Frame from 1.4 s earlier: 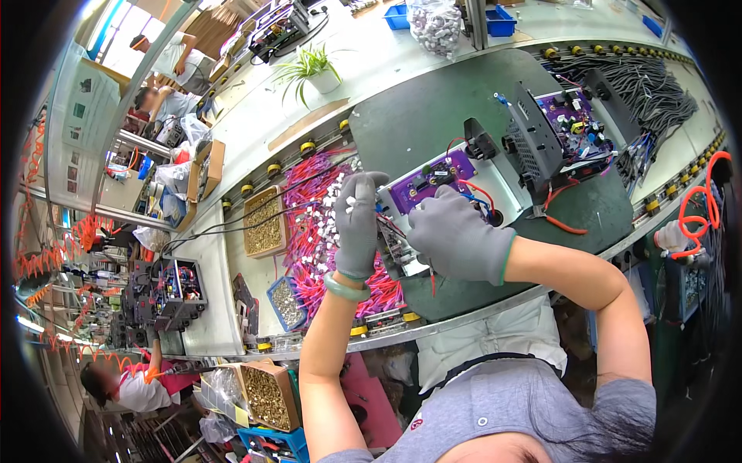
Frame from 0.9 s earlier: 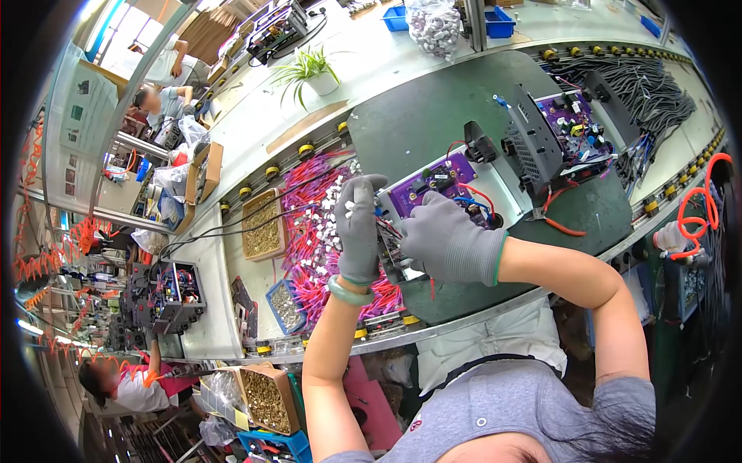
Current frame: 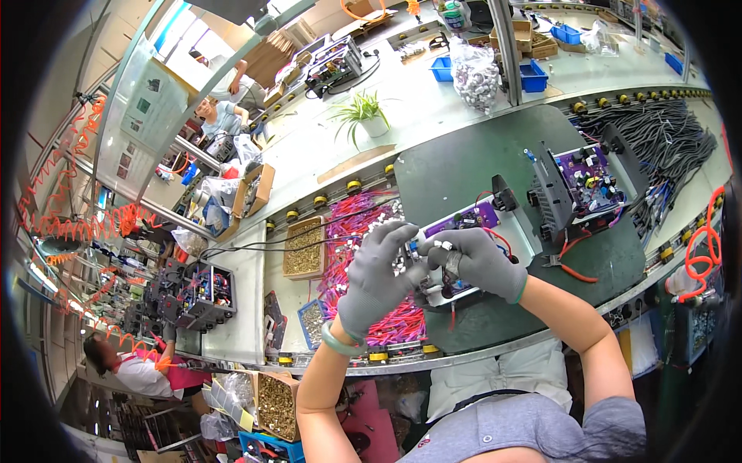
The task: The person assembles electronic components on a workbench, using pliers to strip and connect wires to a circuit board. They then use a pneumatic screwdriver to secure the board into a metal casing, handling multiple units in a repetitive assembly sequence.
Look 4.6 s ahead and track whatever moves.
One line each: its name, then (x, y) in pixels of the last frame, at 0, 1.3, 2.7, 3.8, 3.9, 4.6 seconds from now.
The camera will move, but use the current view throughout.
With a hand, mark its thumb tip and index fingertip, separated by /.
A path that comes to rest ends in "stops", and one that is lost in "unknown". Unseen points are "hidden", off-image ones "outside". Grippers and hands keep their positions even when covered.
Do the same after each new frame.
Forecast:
thin wire with white connectors: (422, 252) (424, 244) (431, 249) (429, 239) (429, 239) hidden
left hand: (424, 261)/(418, 228) (414, 280)/(409, 243) (436, 241)/(425, 231) (415, 284)/(412, 243) (415, 285)/(411, 244) (356, 258)/(360, 244)
right hand: (433, 250)/(424, 247) (426, 248)/(430, 253) (445, 239)/(444, 235) (443, 251)/(443, 250) (443, 251)/(443, 250) (462, 261)/(458, 255)

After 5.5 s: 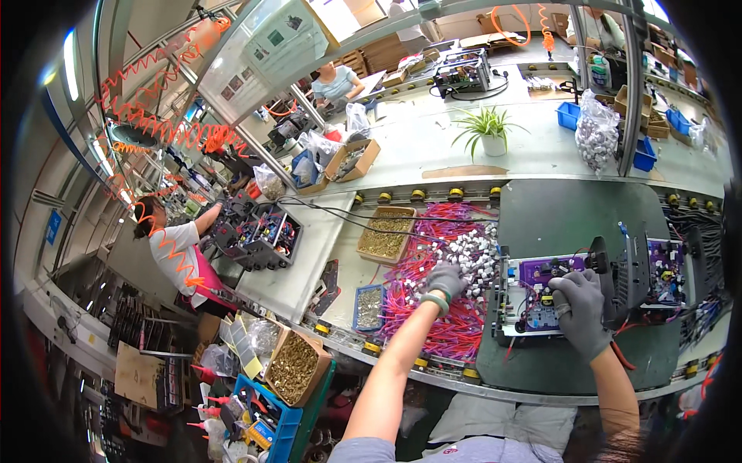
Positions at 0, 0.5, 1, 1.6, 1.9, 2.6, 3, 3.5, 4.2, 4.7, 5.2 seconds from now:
purple wire with white connectors: hidden hidden (433, 289) (488, 283) (527, 293) (548, 290) (522, 252) (518, 254) (557, 259) (555, 262) (565, 261)
left hand: (465, 279)/(457, 271) (452, 277)/(446, 281) (438, 295)/(441, 293) (487, 281)/(491, 278) (517, 293)/(521, 287) (526, 301)/(531, 298) (523, 264)/(533, 264) (528, 264)/(534, 259) (531, 271)/(524, 269) (526, 283)/(521, 277) (541, 285)/(558, 250)
right hand: (558, 292)/(556, 283) (557, 291)/(554, 284) (553, 292)/(552, 285) (556, 291)/(559, 272) (540, 299)/(544, 279) (562, 281)/(566, 269) (542, 288)/(540, 269) (520, 295)/(531, 287) (580, 280)/(582, 265) stops

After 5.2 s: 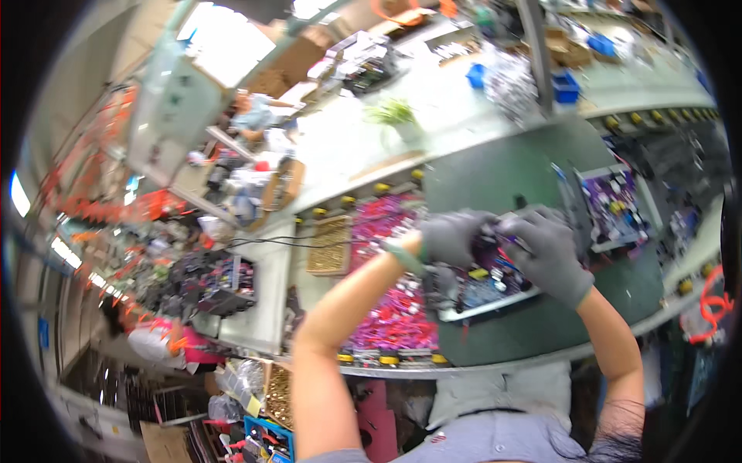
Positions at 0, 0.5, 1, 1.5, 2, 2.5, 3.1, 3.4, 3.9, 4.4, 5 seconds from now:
purple wire with white connectors: (494, 229) (468, 230) (459, 255) (434, 240) (442, 247) (448, 251) hidden hidden hidden hidden hidden
left hand: (476, 259)/(487, 218) (455, 230)/(453, 224) (456, 252)/(450, 244) (428, 240)/(422, 226) (435, 276)/(438, 257) (443, 268)/(439, 253) (406, 256)/(391, 256) (400, 256)/(393, 253) (364, 253)/(366, 252) (368, 255)/(377, 255) (429, 301)/(433, 291)
right hand: (511, 242)/(509, 230) (512, 244)/(510, 231) (461, 255)/(458, 247) (459, 244)/(457, 242) (457, 247)/(455, 245) (461, 252)/(459, 247) (533, 229)/(526, 222) (532, 230)/(525, 224) (527, 238)/(525, 231) (531, 235)/(530, 229) (531, 245)/(531, 235)

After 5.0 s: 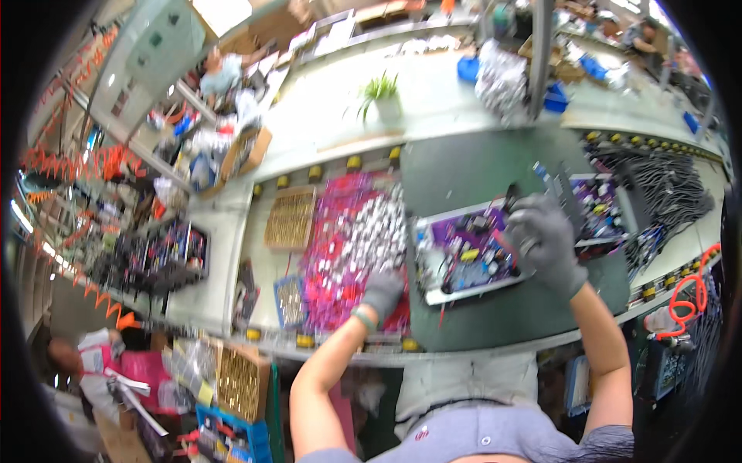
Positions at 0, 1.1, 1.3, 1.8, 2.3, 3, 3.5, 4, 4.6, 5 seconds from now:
red wire with pink terminal sleeves: hidden hidden (373, 300) (346, 273) (502, 230) (519, 221) (503, 229) (506, 218) (510, 237) (499, 223)
red wire with pink terminal sleeves: hidden hidden (374, 304) (346, 281) (433, 287) (452, 289) (438, 190) (449, 210) (465, 242) (463, 242)
left hand: (390, 287)/(395, 276) (386, 304)/(379, 300) (375, 302)/(371, 300) (360, 268)/(363, 267) (451, 267)/(446, 262) (478, 262)/(478, 253) (455, 195)/(460, 206) (463, 220)/(464, 220) (477, 251)/(484, 246) (478, 255)/(483, 250)
right hand: (513, 232)/(514, 222) (511, 227)/(509, 220) (512, 227)/(510, 220) (465, 253)/(459, 224) (463, 239)/(455, 233) (492, 249)/(492, 240) (495, 223)/(496, 219) (495, 230)/(497, 227) (496, 236)/(504, 233) (494, 223)/(499, 218)

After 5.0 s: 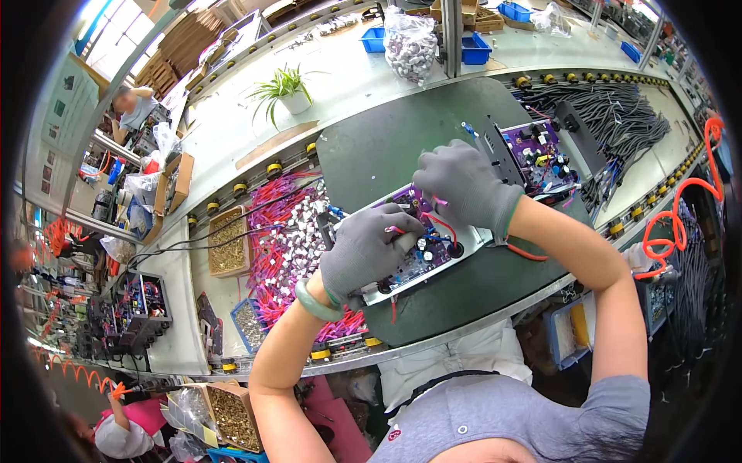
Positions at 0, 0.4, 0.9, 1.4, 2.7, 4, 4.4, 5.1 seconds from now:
red wire with pink terminal sleeves: (434, 199) (446, 222) (451, 230) (456, 235) (429, 195) (438, 186) (436, 186) (421, 190)
red wire with pink terminal sleeves: (397, 230) (396, 228) (394, 215) (409, 222) (382, 200) (401, 192) (415, 196) (415, 197)
left hand: (415, 240)/(421, 234) (414, 236)/(419, 231) (405, 227)/(406, 220) (416, 234)/(413, 226) (400, 214)/(396, 212) (431, 206)/(426, 197) (437, 197)/(433, 191) (424, 192)/(418, 190)
right hand: (429, 200)/(432, 194) (433, 218)/(434, 213) (434, 227)/(432, 219) (435, 229)/(435, 222) (420, 210)/(419, 204) (428, 195)/(429, 185) (439, 189)/(452, 185) (457, 190)/(445, 163)

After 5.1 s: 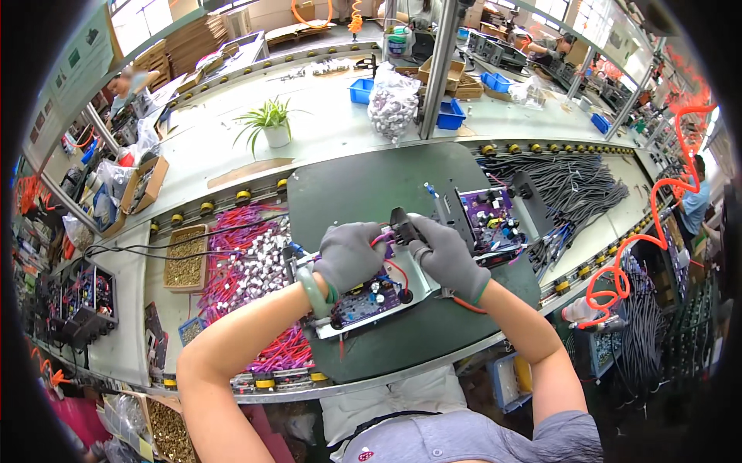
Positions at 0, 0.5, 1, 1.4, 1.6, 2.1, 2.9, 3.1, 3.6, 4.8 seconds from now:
metal chassis with purple circuit board and tall black panels: (492, 220) (492, 220) (492, 220) (492, 220) (492, 220) (492, 220) (492, 220) (490, 223) (438, 245) (395, 257)
dark green work pallet: (408, 257) (408, 257) (408, 257) (408, 257) (408, 257) (408, 257) (408, 257) (408, 257) (374, 261) (342, 266)
left hand: (383, 242)/(378, 239) (387, 243)/(381, 243) (381, 254)/(377, 242) (377, 249)/(376, 250) (372, 248)/(368, 253) (372, 249)/(366, 250) (427, 221)/(422, 198) (462, 247)/(443, 217) (405, 271)/(368, 244) (361, 281)/(324, 267)
right hand: (413, 243)/(405, 218) (414, 242)/(405, 215) (405, 238)/(404, 221) (407, 243)/(404, 220) (408, 245)/(405, 218) (406, 247)/(406, 218) (486, 216)/(488, 189) (524, 209)/(531, 200) (468, 246)/(487, 221) (410, 221)/(405, 216)

